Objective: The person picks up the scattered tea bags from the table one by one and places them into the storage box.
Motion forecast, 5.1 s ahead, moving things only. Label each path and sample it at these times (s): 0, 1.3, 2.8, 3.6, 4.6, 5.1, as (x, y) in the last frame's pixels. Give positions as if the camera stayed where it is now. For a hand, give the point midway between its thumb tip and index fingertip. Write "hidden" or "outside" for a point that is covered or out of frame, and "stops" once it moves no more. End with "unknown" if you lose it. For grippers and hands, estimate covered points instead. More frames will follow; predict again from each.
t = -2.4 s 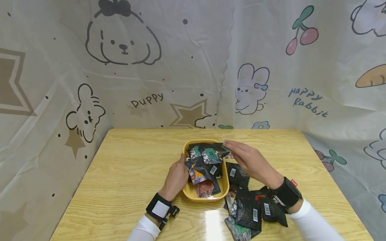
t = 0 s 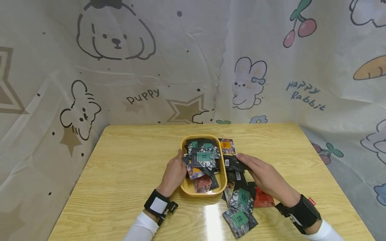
black barcode tea bag: (239, 163) (203, 184) (203, 184) (203, 184) hidden hidden
black barcode tea bag: (270, 206) (270, 206) (270, 206) (270, 206) (272, 183) (273, 184)
green-label tea bag: (242, 199) (242, 199) (242, 162) (192, 166) (197, 183) (197, 183)
right hand: (237, 161) (227, 183) (238, 161) (188, 169) (255, 177) (261, 180)

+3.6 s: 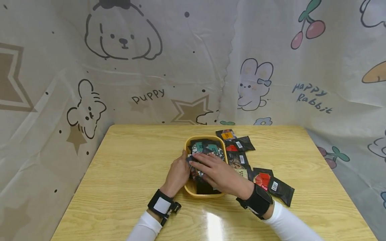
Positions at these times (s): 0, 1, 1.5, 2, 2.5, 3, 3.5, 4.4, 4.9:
black barcode tea bag: (281, 191) (277, 186) (278, 187) (273, 162) (223, 156) (213, 182) stops
red-label tea bag: (262, 179) (262, 179) (262, 179) (262, 179) (262, 179) (262, 179) (264, 180) (266, 168) (233, 144)
green-label tea bag: (198, 167) (203, 184) stops
right hand: (193, 170) (259, 179) (265, 182) (264, 163) (220, 161) (206, 180) (245, 174) (257, 167) (226, 145)

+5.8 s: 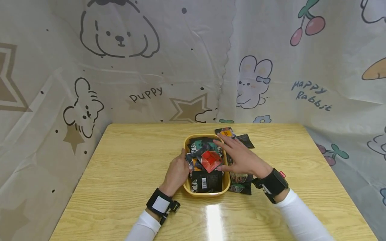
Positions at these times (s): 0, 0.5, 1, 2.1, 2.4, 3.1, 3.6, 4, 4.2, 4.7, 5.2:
black barcode tea bag: (245, 141) (240, 143) (239, 142) (199, 138) (195, 146) stops
yellow-label tea bag: (239, 177) (239, 177) (239, 177) (239, 177) (239, 177) (239, 177) (242, 164) (240, 158) (242, 155) stops
right hand: (212, 154) (229, 142) (233, 141) (195, 140) (191, 152) (228, 147) (229, 159) (234, 154) (237, 150) (234, 154) (235, 153)

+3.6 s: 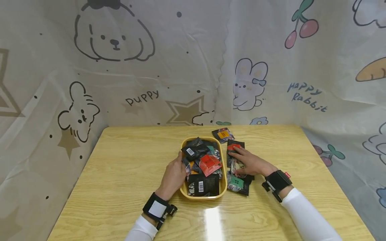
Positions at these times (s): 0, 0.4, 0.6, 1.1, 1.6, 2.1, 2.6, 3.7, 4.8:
yellow-label tea bag: (238, 167) (236, 160) (238, 156) (237, 155) (236, 157) (233, 158) (217, 163) (204, 186) (204, 186)
black barcode tea bag: (235, 161) (235, 161) (235, 161) (235, 161) (235, 161) (235, 161) hidden (231, 162) (202, 176)
right hand: (226, 161) (231, 156) (234, 152) (232, 157) (233, 155) (231, 152) (209, 159) (223, 161) (198, 172)

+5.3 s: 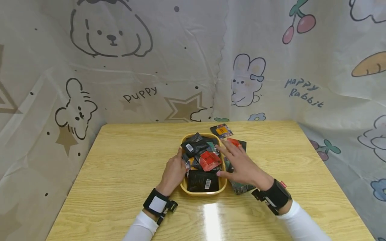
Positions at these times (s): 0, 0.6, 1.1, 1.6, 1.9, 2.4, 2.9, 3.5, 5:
red-label tea bag: (237, 145) (237, 145) (237, 145) (237, 145) (237, 145) (237, 145) (232, 146) (232, 138) (199, 150)
black barcode tea bag: (239, 166) (236, 165) (238, 151) (208, 152) (203, 165) (206, 168) stops
right hand: (212, 160) (230, 167) (232, 151) (207, 155) (198, 167) (219, 148) (226, 147) (227, 139) (212, 133)

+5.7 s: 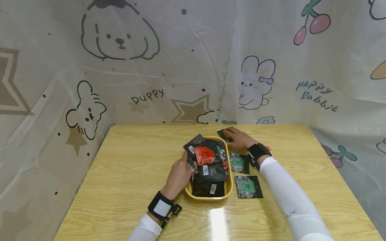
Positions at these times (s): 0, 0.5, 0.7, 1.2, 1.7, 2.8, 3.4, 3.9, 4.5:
orange-label tea bag: (226, 135) (230, 136) (231, 132) (215, 161) (213, 167) (213, 171) stops
green-label tea bag: (239, 163) (239, 163) (239, 163) (239, 163) (239, 163) (237, 163) (232, 144) (201, 159) (204, 164)
right hand: (219, 137) (228, 135) (228, 132) (213, 161) (207, 179) (229, 164) (228, 147) (199, 160) (225, 152)

